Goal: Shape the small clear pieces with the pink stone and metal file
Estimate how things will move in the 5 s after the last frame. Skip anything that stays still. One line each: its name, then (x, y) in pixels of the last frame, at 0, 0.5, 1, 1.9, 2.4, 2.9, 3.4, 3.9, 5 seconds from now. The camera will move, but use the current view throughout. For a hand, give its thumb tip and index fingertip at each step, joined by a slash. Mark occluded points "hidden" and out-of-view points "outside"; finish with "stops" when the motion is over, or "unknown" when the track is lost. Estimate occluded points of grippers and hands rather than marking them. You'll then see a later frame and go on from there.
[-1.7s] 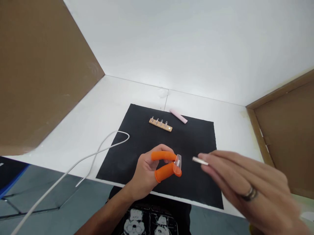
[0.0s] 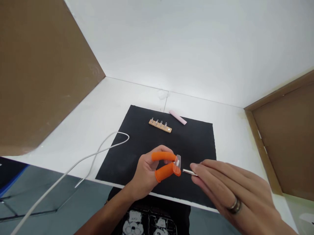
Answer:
metal nail file: (190, 172) (191, 141) (184, 145) stops
clear nail tip on metal peg: (178, 161) (174, 156) (176, 150) (175, 148) (181, 144) (175, 128) (174, 129) (173, 128) (175, 126)
left hand: (181, 168)/(176, 166) (176, 163)/(172, 161) (178, 155)/(174, 154) (180, 152)/(176, 149) (184, 147)/(182, 149) (168, 128)/(171, 128) (163, 129)/(169, 131) (165, 128)/(168, 130) (169, 124)/(171, 127)
right hand: (201, 173)/(196, 170) (190, 144)/(194, 142) (182, 153)/(179, 145) (173, 151)/(170, 144) (178, 149)/(177, 139) (183, 146)/(183, 139) (183, 146)/(182, 139) (182, 147)/(180, 140) (186, 146)/(185, 146)

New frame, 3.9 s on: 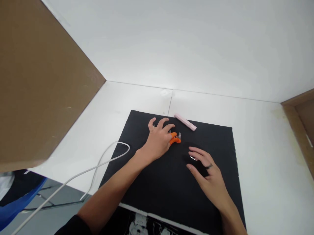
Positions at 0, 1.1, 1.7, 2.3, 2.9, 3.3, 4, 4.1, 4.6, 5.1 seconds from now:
right hand: (190, 163)/(188, 154) (195, 162)/(194, 162) (195, 162)/(195, 159) (196, 163)/(194, 159) (195, 163)/(193, 160) stops

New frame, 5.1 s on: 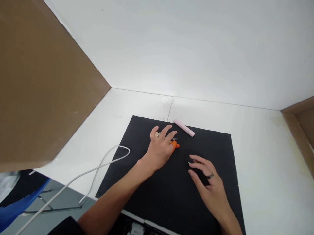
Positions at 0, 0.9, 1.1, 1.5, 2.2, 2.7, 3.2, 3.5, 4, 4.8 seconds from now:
clear nail tip on metal peg: (175, 139) (174, 141) (175, 143) (175, 142) (175, 145) (173, 139) hidden hidden hidden (177, 146)
left hand: (172, 142)/(171, 147) (169, 145)/(169, 152) (168, 145)/(169, 152) (166, 149)/(167, 155) (165, 149)/(163, 159) (166, 144)/(170, 146) (168, 140)/(170, 143) (171, 144)/(172, 143) (173, 143)/(175, 141) (169, 147)/(174, 147)

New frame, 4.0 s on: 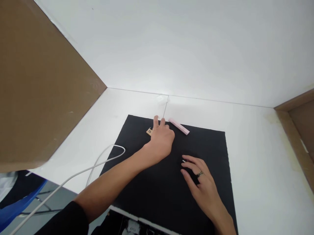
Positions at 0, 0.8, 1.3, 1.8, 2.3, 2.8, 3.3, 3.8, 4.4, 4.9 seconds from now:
clear nail tip on metal peg: hidden (171, 145) (171, 144) (171, 143) (170, 143) (168, 142) (167, 142) (168, 145) (163, 151) (163, 150)
wooden nail tip holder: (150, 132) (150, 132) (150, 132) (150, 132) (150, 132) (150, 132) (150, 132) (158, 139) stops
clear nail tip on metal peg: (149, 128) (149, 128) (149, 128) (149, 128) (149, 128) (149, 128) (149, 128) (150, 128) (154, 128) (156, 129)
left hand: (167, 141)/(169, 140) (163, 146)/(168, 146) (163, 146)/(165, 150) (162, 146)/(164, 150) (157, 147)/(162, 150) (155, 147)/(162, 148) (154, 152)/(160, 155) (163, 152)/(164, 149) (158, 155)/(161, 149) (154, 158)/(160, 150)

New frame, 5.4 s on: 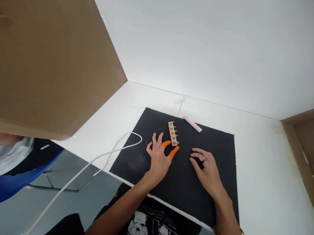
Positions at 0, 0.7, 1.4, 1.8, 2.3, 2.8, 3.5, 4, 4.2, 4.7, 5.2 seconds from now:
clear nail tip on metal peg: (178, 143) (177, 142) (187, 137) (189, 135) stops
clear nail tip on metal peg: (173, 122) (172, 122) (170, 126) (169, 127) (169, 129) stops
left hand: (169, 148)/(169, 144) (162, 130)/(171, 125) (165, 132)/(167, 128) (168, 132)/(167, 124) (168, 130)/(169, 128) stops
right hand: (191, 157)/(189, 155) (171, 142)/(186, 131) (185, 138)/(198, 127) (188, 137)/(194, 131) (189, 138)/(200, 127) (190, 139)/(197, 127) (189, 139)/(196, 127) (200, 154)/(201, 148) (193, 156)/(195, 154) (190, 157)/(193, 153) (194, 160)/(198, 161)

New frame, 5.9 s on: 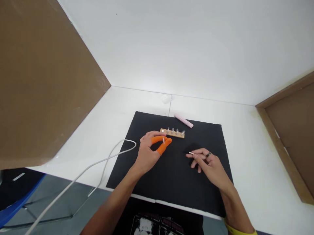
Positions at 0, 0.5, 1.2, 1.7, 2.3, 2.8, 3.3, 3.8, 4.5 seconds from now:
metal nail file: (193, 154) (201, 160) (217, 170) (206, 190) (213, 171) (209, 183) (202, 194) (208, 180) (206, 189)
clear nail tip on metal peg: (164, 140) (181, 157) (192, 173) (192, 172) (194, 174) (193, 174) (192, 175) (193, 178) (193, 178)
left hand: (167, 140)/(166, 140) (181, 156)/(182, 154) (192, 177)/(193, 176) (193, 174)/(193, 175) (193, 172)/(192, 176) (193, 173)/(192, 177) (192, 174)/(193, 178) (191, 176)/(192, 181) (192, 177)/(193, 182)
right hand: (193, 153)/(191, 154) (203, 158)/(197, 156) (216, 171)/(211, 165) (210, 185)/(204, 180) (212, 177)/(207, 171) (212, 187)/(205, 183) (208, 187)/(201, 184) (210, 182)/(203, 179) (210, 187)/(203, 184)

